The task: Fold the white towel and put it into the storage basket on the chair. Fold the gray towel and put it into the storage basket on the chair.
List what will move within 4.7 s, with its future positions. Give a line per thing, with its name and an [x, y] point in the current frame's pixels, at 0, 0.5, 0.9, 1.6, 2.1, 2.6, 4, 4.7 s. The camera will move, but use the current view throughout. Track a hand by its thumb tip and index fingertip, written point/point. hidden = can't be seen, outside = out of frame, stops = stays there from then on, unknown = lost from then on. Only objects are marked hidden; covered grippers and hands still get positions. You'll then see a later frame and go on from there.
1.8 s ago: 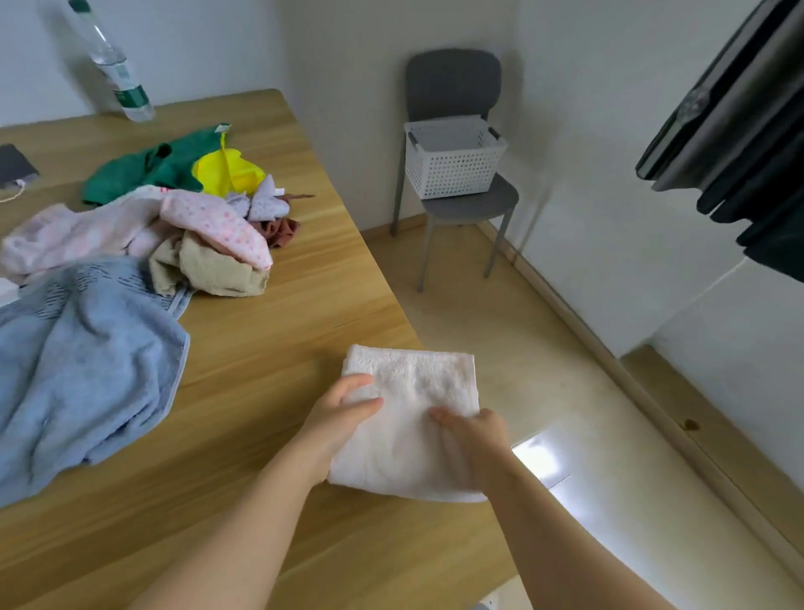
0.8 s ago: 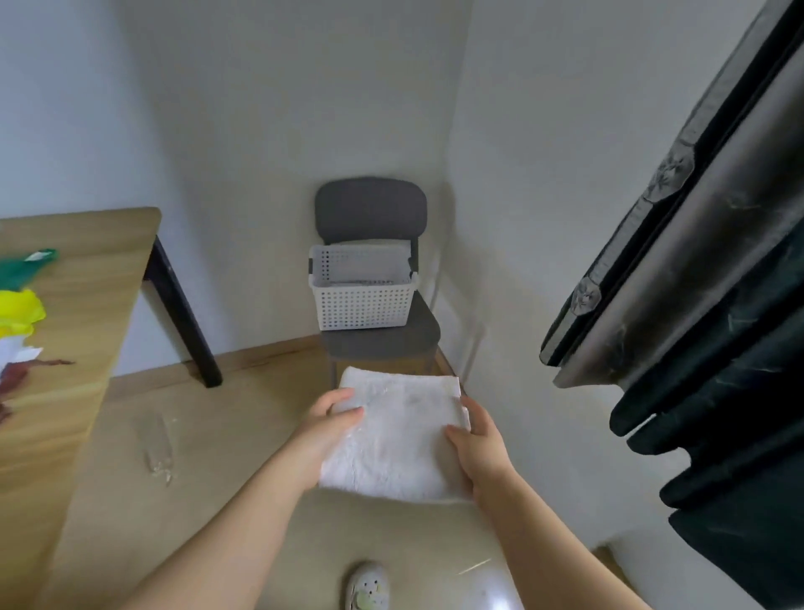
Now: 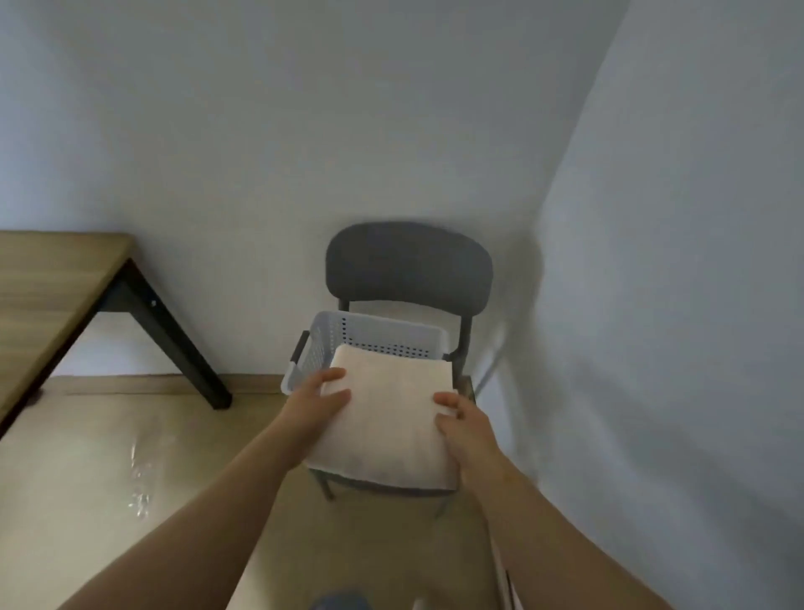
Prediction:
white towel: [389, 418] [382, 369] [388, 387] [387, 398] [385, 384] [383, 393] [382, 381] [382, 381]
left hand: [349, 387]/[349, 371] [360, 348]/[352, 348] [348, 365]/[356, 369] [348, 367]/[350, 347] [370, 355]/[361, 339] [380, 390]/[376, 373] [300, 549]/[309, 539] outside
right hand: [442, 419]/[430, 398] [416, 366]/[409, 352] [416, 386]/[411, 373] [412, 396]/[418, 385] [404, 377]/[413, 369] [379, 394]/[393, 369] [363, 571]/[351, 566] outside

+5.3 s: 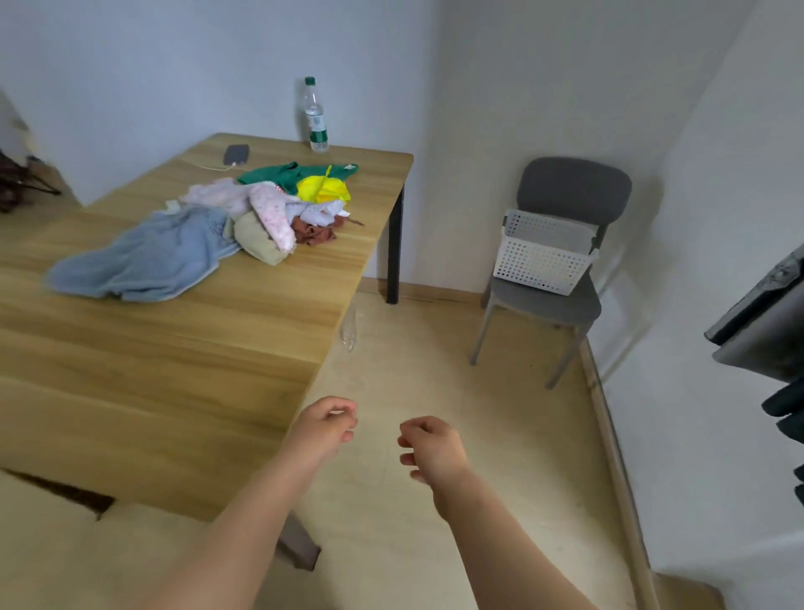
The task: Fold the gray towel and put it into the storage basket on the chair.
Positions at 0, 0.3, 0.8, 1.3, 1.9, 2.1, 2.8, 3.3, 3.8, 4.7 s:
blue-gray towel: [157, 258] [157, 258] [157, 258] [199, 275] [201, 259] [199, 265] [194, 308] [200, 324] [176, 297] [201, 273]
left hand: [354, 411]/[363, 407] [275, 418]/[286, 411] [167, 335]/[173, 329] [150, 296]/[155, 271] [129, 287]/[133, 293] [103, 300]/[112, 309] [63, 349]/[84, 339] [47, 326]/[57, 330] outside outside
right hand: [406, 430]/[399, 431] [350, 441]/[342, 444] [217, 362]/[206, 360] [168, 302]/[178, 292] [156, 316]/[161, 314] [131, 342]/[140, 335] [70, 363]/[64, 369] [96, 365]/[92, 344] outside outside

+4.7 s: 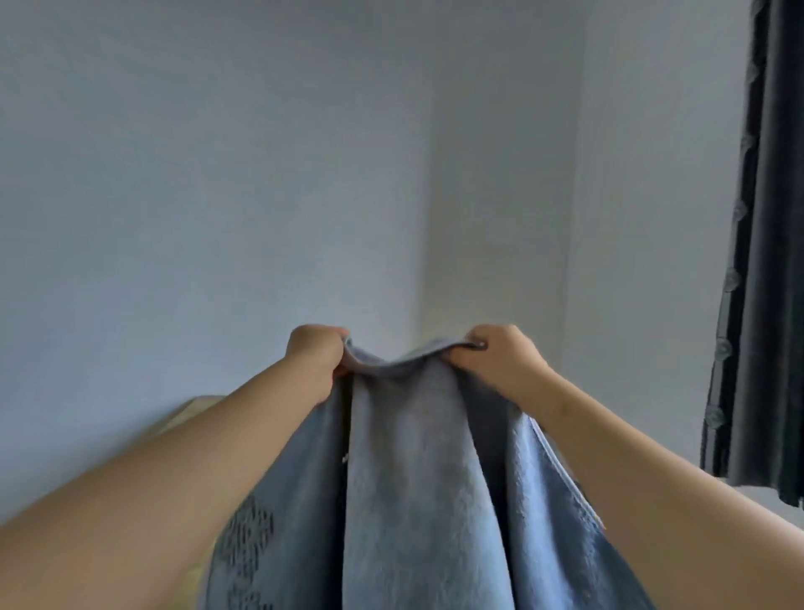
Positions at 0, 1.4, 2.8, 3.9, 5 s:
blue-gray towel: [415, 491] [376, 580] [342, 599] outside outside
left hand: [349, 340]/[349, 334] [418, 600]/[412, 560] [337, 577]/[343, 567] [410, 603]/[394, 599] outside/[441, 588]
right hand: [446, 343]/[478, 356] [488, 604]/[480, 589] outside outside [568, 589]/[567, 567]

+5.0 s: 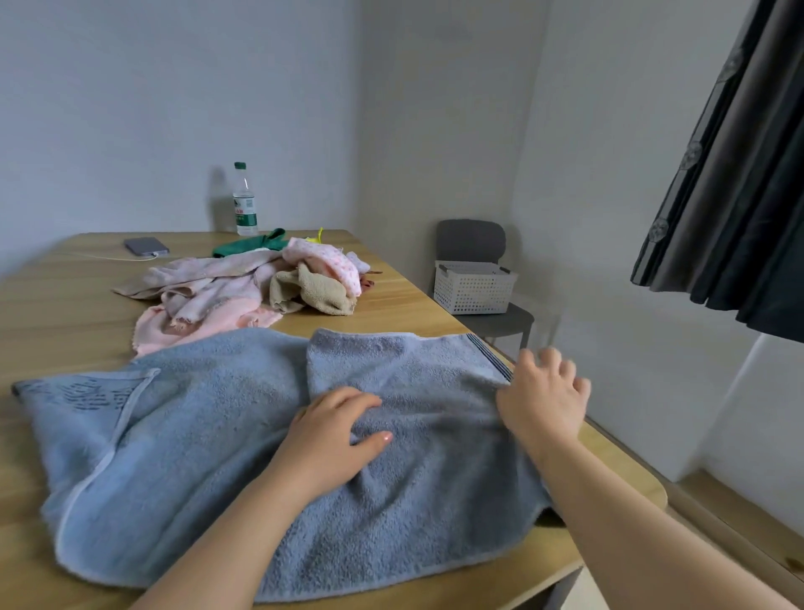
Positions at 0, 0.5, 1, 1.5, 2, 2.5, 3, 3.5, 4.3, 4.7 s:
blue-gray towel: [295, 453] [358, 451] [364, 445] [396, 442] [432, 452] [445, 446] [482, 449] [419, 455] [259, 472] [315, 466]
left hand: [391, 426]/[384, 394] [331, 411]/[336, 410] [307, 417]/[313, 407] [245, 419]/[242, 402] [281, 356]/[281, 348] [269, 372]/[279, 350] [373, 395]/[347, 372] [263, 414]/[276, 407] [197, 427]/[193, 401] [287, 433]/[273, 396]
right hand: [520, 381]/[520, 363] [518, 413]/[505, 403] [402, 424]/[406, 393] [352, 435]/[362, 403] [402, 399]/[388, 403] [409, 401]/[400, 410] [427, 390]/[440, 386] [351, 398]/[343, 405] [326, 336]/[323, 344] [398, 421]/[419, 433]

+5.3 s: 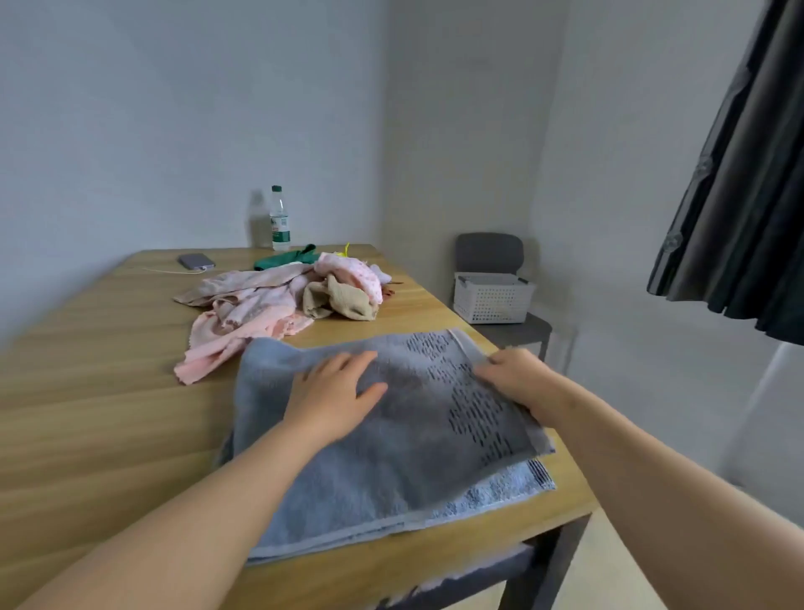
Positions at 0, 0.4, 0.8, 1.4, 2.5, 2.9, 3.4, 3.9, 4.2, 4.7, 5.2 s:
blue-gray towel: [383, 434] [376, 442] [368, 435] [369, 427] [389, 440] [395, 423] [376, 444] [417, 425] [434, 428] [439, 439] [449, 426]
left hand: [382, 376]/[374, 343] [371, 377]/[359, 393] [365, 371]/[358, 356] [339, 362]/[327, 344] [342, 351]/[348, 351] [343, 318]/[342, 316] [319, 394]/[326, 390] [362, 430]/[351, 404] [348, 418]/[356, 417] [308, 479]/[354, 446] [310, 404]/[325, 404]
right hand: [473, 365]/[473, 382] [478, 390]/[489, 405] [444, 320]/[455, 321] [438, 351]/[447, 320] [477, 366]/[474, 370] [484, 329]/[482, 321] [412, 397]/[406, 383] [427, 414]/[422, 394] [378, 463]/[384, 455] [367, 507]/[380, 477] [411, 451]/[400, 449]

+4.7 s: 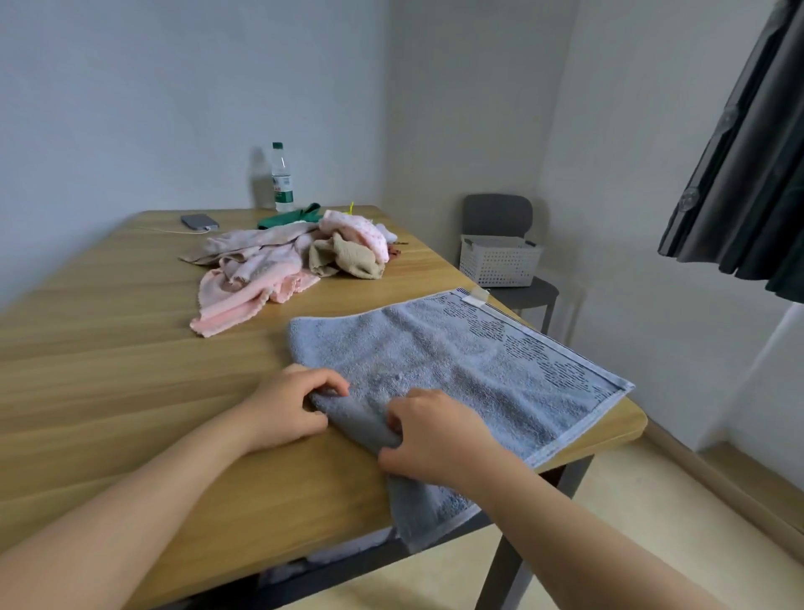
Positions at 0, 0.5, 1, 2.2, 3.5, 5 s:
blue-gray towel: [446, 384] [455, 373] [447, 382] [465, 374] [423, 381] [411, 396]
left hand: [320, 419]/[364, 390] [320, 353]/[334, 353] [324, 364]/[317, 338] [416, 263]/[391, 242] [411, 411]/[403, 387] [380, 334]/[368, 344]
right hand: [377, 445]/[389, 419] [419, 395]/[408, 393] [362, 446]/[374, 409] [536, 330]/[512, 338] [467, 399]/[482, 396] [450, 345]/[473, 325]

